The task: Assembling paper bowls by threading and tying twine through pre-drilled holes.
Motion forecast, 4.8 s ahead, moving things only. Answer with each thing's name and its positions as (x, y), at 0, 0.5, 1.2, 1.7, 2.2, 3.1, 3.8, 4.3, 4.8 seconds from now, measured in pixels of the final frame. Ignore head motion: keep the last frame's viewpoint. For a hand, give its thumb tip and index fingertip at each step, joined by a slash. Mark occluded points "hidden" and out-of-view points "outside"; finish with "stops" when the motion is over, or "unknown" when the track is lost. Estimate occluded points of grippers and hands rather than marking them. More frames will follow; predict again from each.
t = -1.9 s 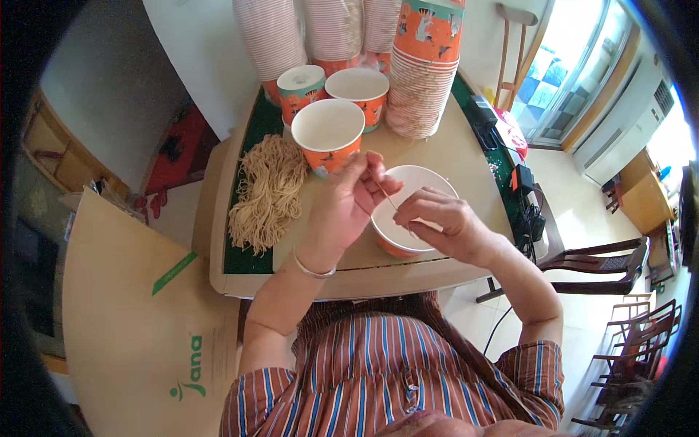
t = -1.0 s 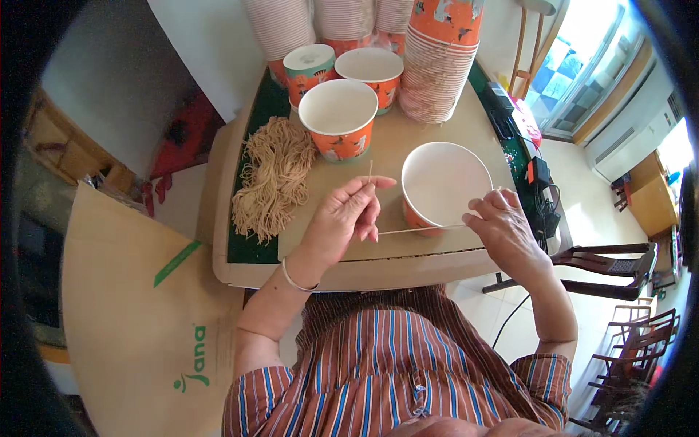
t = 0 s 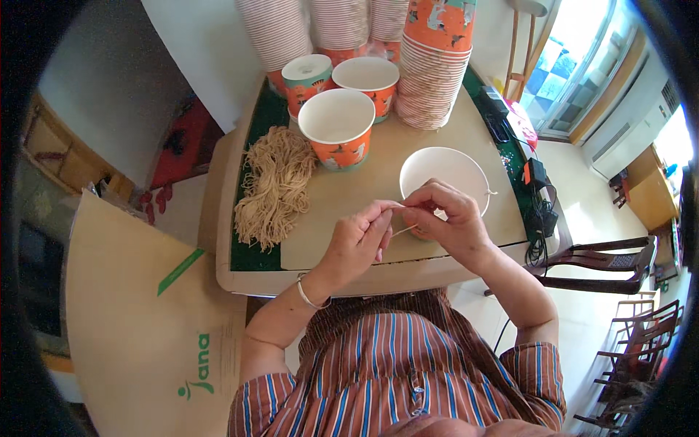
piece of beige twine: (406, 229) (398, 225) (401, 219) (381, 184) (412, 180) (416, 183) (414, 185) (411, 193) (408, 198)
left hand: (390, 215)/(402, 210) (391, 222)/(398, 224) (392, 221)/(394, 222) (379, 188)/(380, 190) (405, 185)/(404, 185) (409, 187)/(408, 182) (408, 189)/(407, 184) (404, 197)/(401, 192) (402, 202)/(399, 198)
right hand: (409, 215)/(408, 201) (408, 227)/(410, 220) (410, 220)/(413, 211) (418, 203)/(428, 198) (437, 198)/(431, 177) (435, 209)/(428, 176) (432, 212)/(424, 180) (428, 205)/(418, 195) (415, 207)/(415, 200)

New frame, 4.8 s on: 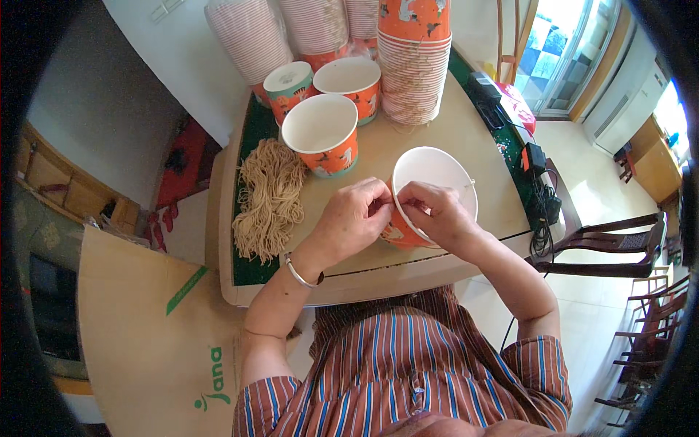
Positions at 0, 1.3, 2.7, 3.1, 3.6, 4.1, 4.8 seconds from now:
orange paper bowl with white inside: (431, 198) (429, 215) (431, 221) (420, 213) stops
piece of beige twine: (395, 201) (384, 212) (407, 209) (387, 206) (391, 201) (400, 194) (380, 204)
left hand: (388, 206)/(385, 202) (376, 225)/(375, 217) (397, 214)/(399, 206) (374, 193)/(379, 178) (383, 210)/(380, 199) (374, 207)/(372, 203) (374, 208)/(371, 204)
right hand: (403, 210)/(402, 203) (400, 195)/(404, 192) (400, 197)/(401, 197) (400, 200)/(402, 199) (399, 193)/(398, 193) (423, 183)/(416, 177) (387, 206)/(377, 181)

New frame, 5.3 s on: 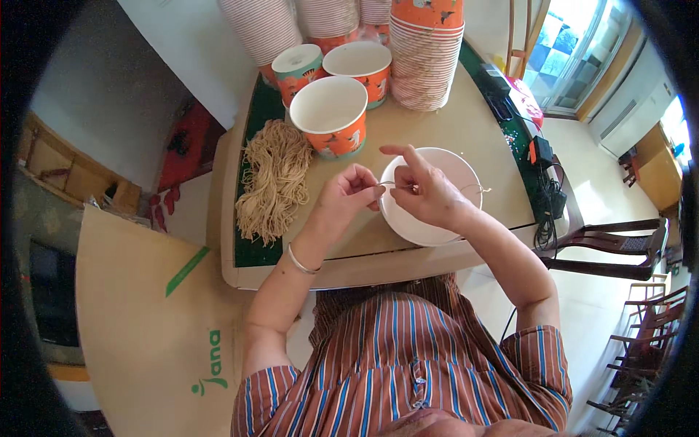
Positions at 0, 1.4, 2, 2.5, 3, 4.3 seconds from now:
left hand: (379, 188)/(376, 183) (370, 192)/(369, 188) (371, 189)/(371, 185) (372, 185)/(371, 185) (372, 181)/(374, 182) (379, 174)/(383, 169)
right hand: (397, 193)/(386, 152) (403, 182)/(393, 158) (389, 201)/(379, 187) (385, 188)/(381, 189) (383, 192)/(380, 184) (387, 194)/(386, 186)

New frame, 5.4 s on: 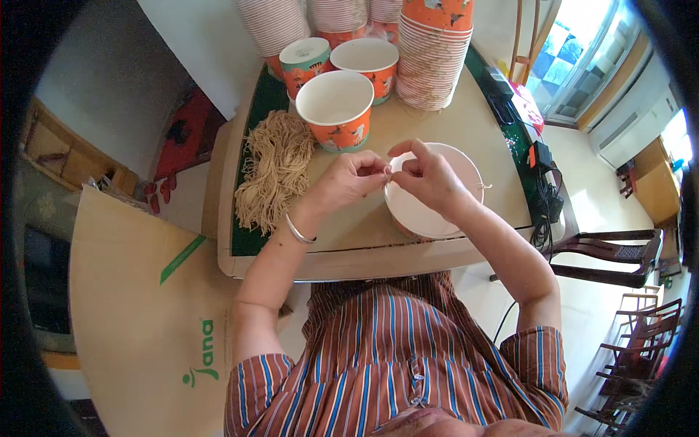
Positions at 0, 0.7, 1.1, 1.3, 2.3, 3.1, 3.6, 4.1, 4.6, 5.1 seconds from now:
piece of beige twine: (391, 170) (393, 156) (386, 156) (387, 160) (395, 171) (389, 173) (387, 172) (388, 171) (385, 171) (379, 171)
left hand: (389, 178)/(388, 177) (383, 152)/(385, 152) (378, 153)/(378, 151) (380, 161)/(380, 159) (386, 174)/(385, 170) (384, 173)/(384, 169) (383, 172)/(384, 170) (374, 162)/(376, 159) stops
right hand: (395, 177)/(393, 162) (390, 185)/(387, 170) (400, 175)/(396, 161) (404, 170)/(392, 154) (405, 182)/(404, 172) (390, 177)/(394, 171) (391, 180)/(392, 174) (394, 179)/(396, 174) (392, 173)/(393, 166) (385, 176)/(383, 173)

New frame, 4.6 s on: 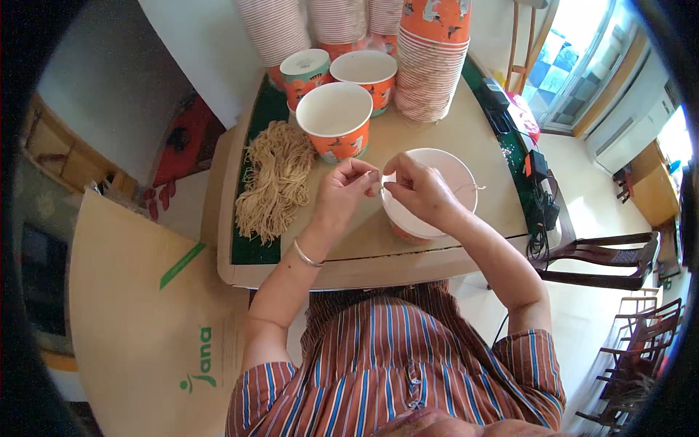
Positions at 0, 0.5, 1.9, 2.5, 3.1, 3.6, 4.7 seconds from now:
left hand: (375, 174)/(376, 174) (376, 176)/(377, 173) (372, 172)/(373, 172) (379, 173)/(376, 173) (379, 172)/(379, 171) (382, 172)/(382, 170) (383, 190)/(373, 189)
right hand: (390, 184)/(391, 177) (383, 187)/(381, 184) (395, 192)/(392, 176) (387, 188)/(382, 167) (397, 188)/(389, 182) (388, 189)/(387, 185) (392, 187)/(391, 194)

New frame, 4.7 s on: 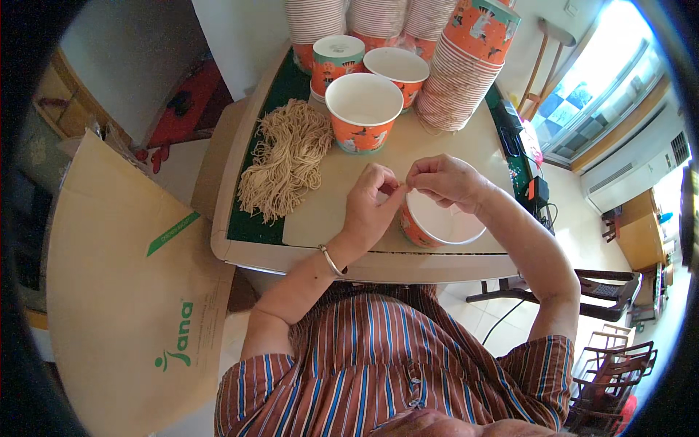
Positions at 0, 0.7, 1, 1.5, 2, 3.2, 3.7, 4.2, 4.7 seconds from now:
orange paper bowl with white inside: (441, 206) (441, 206) (441, 206) (441, 206) (441, 206) (441, 206) (440, 191) stops
left hand: (403, 188)/(395, 185) (411, 202)/(410, 192) (411, 204)/(409, 193) (405, 192)/(401, 181) (403, 193)/(401, 184) (402, 190)/(398, 190) (405, 192)/(400, 189) (398, 189)/(394, 184) (400, 188)/(396, 185)
right hand: (412, 187)/(410, 192) (411, 186)/(413, 191) (408, 186)/(412, 193) (408, 190)/(412, 195) (408, 191)/(410, 195) (409, 189)/(406, 195) (409, 190)/(407, 197) (408, 188)/(405, 190) (413, 186)/(414, 178)

